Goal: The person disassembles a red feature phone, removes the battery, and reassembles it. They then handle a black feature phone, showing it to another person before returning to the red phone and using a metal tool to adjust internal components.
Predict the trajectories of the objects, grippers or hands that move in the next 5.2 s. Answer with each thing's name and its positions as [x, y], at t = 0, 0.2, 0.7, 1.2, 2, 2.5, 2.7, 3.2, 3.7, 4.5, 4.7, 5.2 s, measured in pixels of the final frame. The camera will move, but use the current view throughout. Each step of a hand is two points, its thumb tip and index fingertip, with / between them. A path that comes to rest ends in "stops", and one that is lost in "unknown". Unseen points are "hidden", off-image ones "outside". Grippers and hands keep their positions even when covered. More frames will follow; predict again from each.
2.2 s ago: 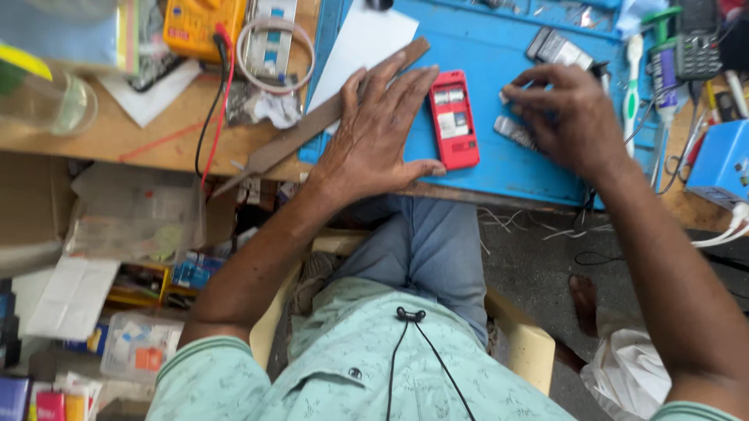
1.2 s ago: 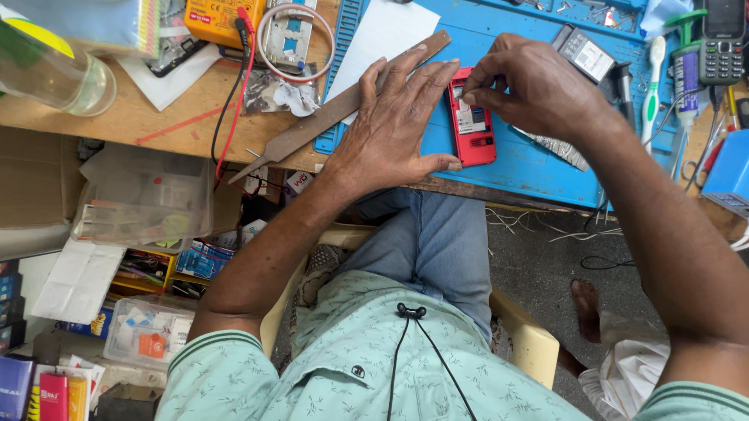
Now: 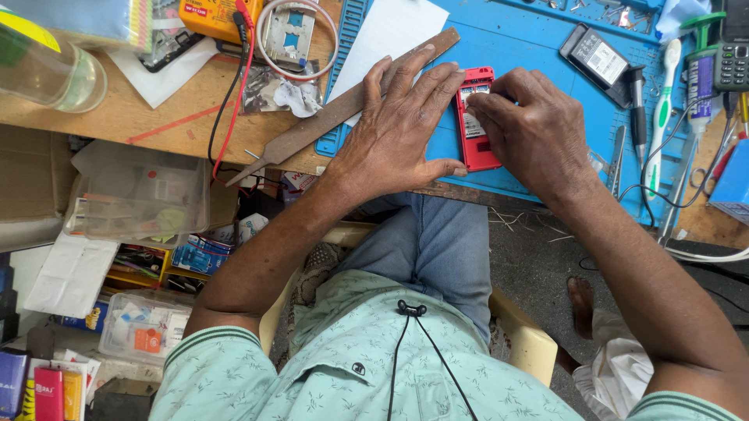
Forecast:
right hand: [474, 112]/[475, 102] [475, 114]/[476, 102] [456, 155]/[470, 103] [476, 133]/[478, 97] [473, 130]/[474, 95] [481, 109]/[480, 103] [477, 109]/[480, 103] [484, 115]/[478, 99] [487, 113]/[477, 95] stops

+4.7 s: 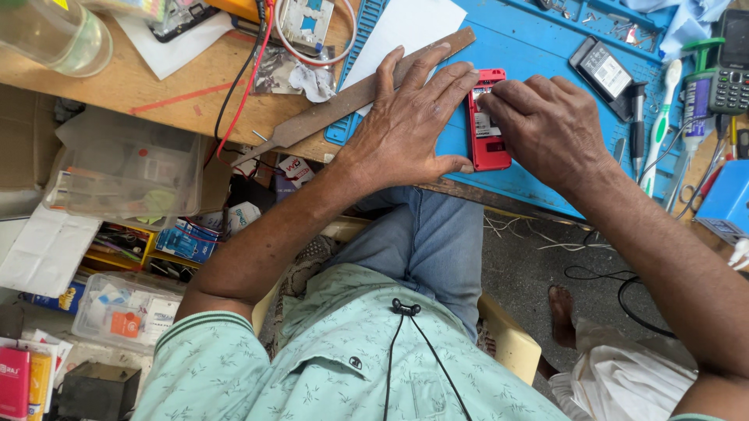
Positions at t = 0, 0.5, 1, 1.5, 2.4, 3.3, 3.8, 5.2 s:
red feature phone: [488, 119] [488, 119] [488, 119] [498, 106] [501, 111] stops
left hand: [469, 174]/[469, 74] [473, 178]/[469, 76] [462, 154]/[468, 62] [485, 94]/[489, 35] [482, 110]/[496, 50] [481, 106]/[494, 50] [483, 108]/[497, 53] [481, 104]/[492, 46]
right hand: [498, 115]/[487, 98] [494, 113]/[485, 101] [482, 125]/[507, 78] [471, 149]/[528, 95] [484, 93]/[504, 57] [487, 94]/[502, 57] [488, 95]/[505, 59] [485, 98]/[494, 86]

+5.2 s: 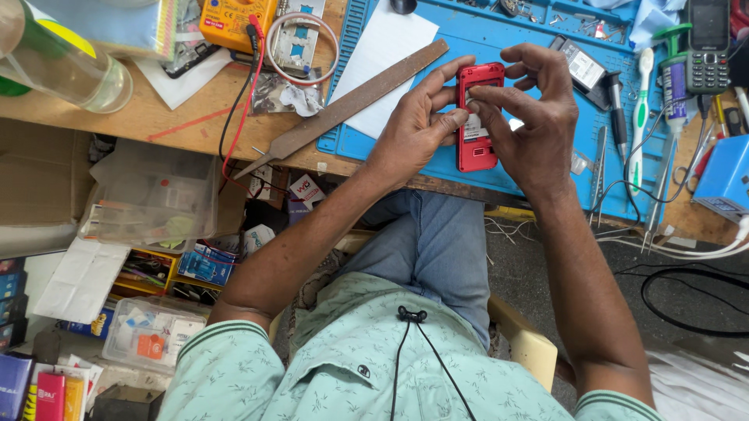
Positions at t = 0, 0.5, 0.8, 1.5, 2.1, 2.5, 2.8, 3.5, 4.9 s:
red feature phone: [479, 117] [479, 119] [478, 119] [479, 118] [477, 122] [471, 122] [458, 97] [446, 78] [462, 78]
small white SIM card: hidden hidden hidden [472, 96] [461, 85] [455, 78] [449, 73] [435, 53] hidden
black phone battery with white label: [583, 66] [583, 66] [583, 66] [583, 66] [583, 66] [583, 66] [570, 62] [575, 57] [475, 74]
left hand: [466, 111]/[471, 58] [466, 112]/[472, 61] [467, 112]/[472, 60] [465, 112]/[470, 60] [465, 114]/[471, 62] [457, 117]/[462, 67] [441, 81]/[448, 51] [446, 119]/[417, 32] [459, 117]/[444, 44]
right hand: [470, 106]/[475, 94] [470, 104]/[475, 97] [471, 101]/[475, 97] [475, 105]/[482, 88] [468, 106]/[473, 99] [476, 106]/[484, 83] [573, 82]/[581, 61] [587, 58]/[594, 39] [470, 115]/[492, 71]

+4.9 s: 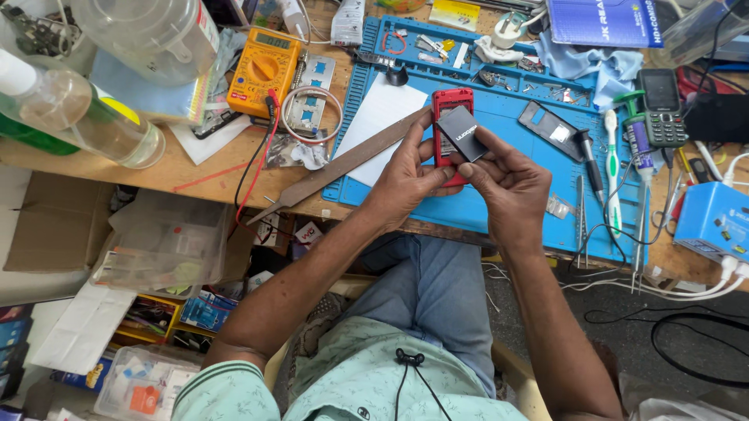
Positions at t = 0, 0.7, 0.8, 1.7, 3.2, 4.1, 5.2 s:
red feature phone: [453, 137] [458, 141] [457, 142] [450, 156] [444, 138] stops
black phone battery with white label: [463, 133] [474, 133] [471, 132] [451, 148] [455, 136] stops
black feature phone: [662, 108] [662, 108] [662, 108] [662, 108] [587, 167] [537, 163] outside
left hand: [453, 170]/[436, 109] [455, 175]/[440, 114] [455, 174]/[440, 114] [434, 160]/[440, 128] [571, 191]/[584, 152] [535, 171]/[536, 165] outside
right hand: [462, 168]/[479, 131] [496, 148]/[487, 137] [493, 150]/[484, 137] [500, 146]/[503, 118] [602, 203]/[604, 164] [564, 234]/[575, 208] [732, 412]/[694, 364]

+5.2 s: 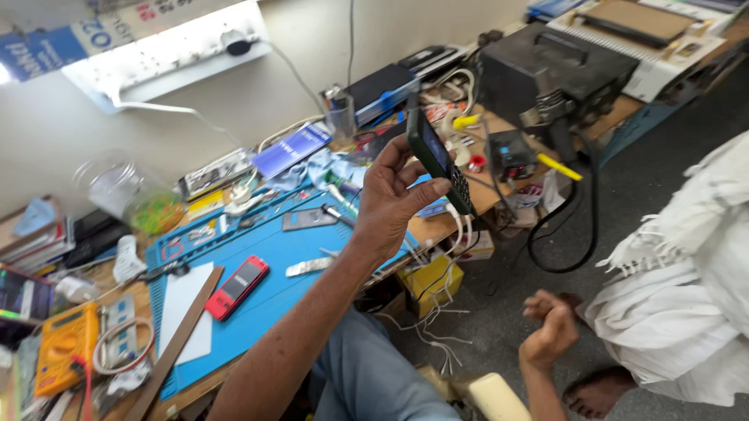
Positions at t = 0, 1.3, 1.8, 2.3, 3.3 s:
black feature phone: [439, 161] [380, 179] [312, 256] [281, 265] [412, 213]
black charger with cable: [238, 46] [238, 46] [234, 45] [236, 74] [453, 288]
left hand: [445, 188]/[430, 138] [361, 191]/[371, 156] [283, 267]/[302, 231] [255, 279]/[276, 240] [390, 232]/[404, 188]
right hand: [573, 286]/[540, 273] [605, 271]/[582, 255] [246, 62]/[225, 25] [234, 73]/[237, 65] [464, 272]/[445, 284]

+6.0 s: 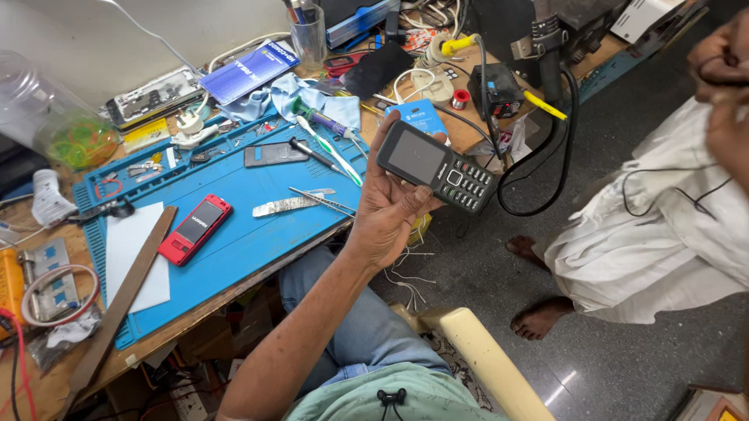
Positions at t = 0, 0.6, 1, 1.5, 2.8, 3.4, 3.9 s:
black feature phone: [435, 167] [434, 200] [704, 142] outside outside outside hidden
left hand: [430, 191]/[392, 114] [429, 216]/[409, 151] [399, 216]/[393, 163] [321, 222]/[306, 173] [253, 253]/[226, 213] [229, 266]/[200, 228] [208, 283]/[169, 247]
right hand: [680, 99]/[680, 73] [461, 222]/[451, 204] [689, 188]/[694, 171] outside outside outside [507, 110]/[508, 101]

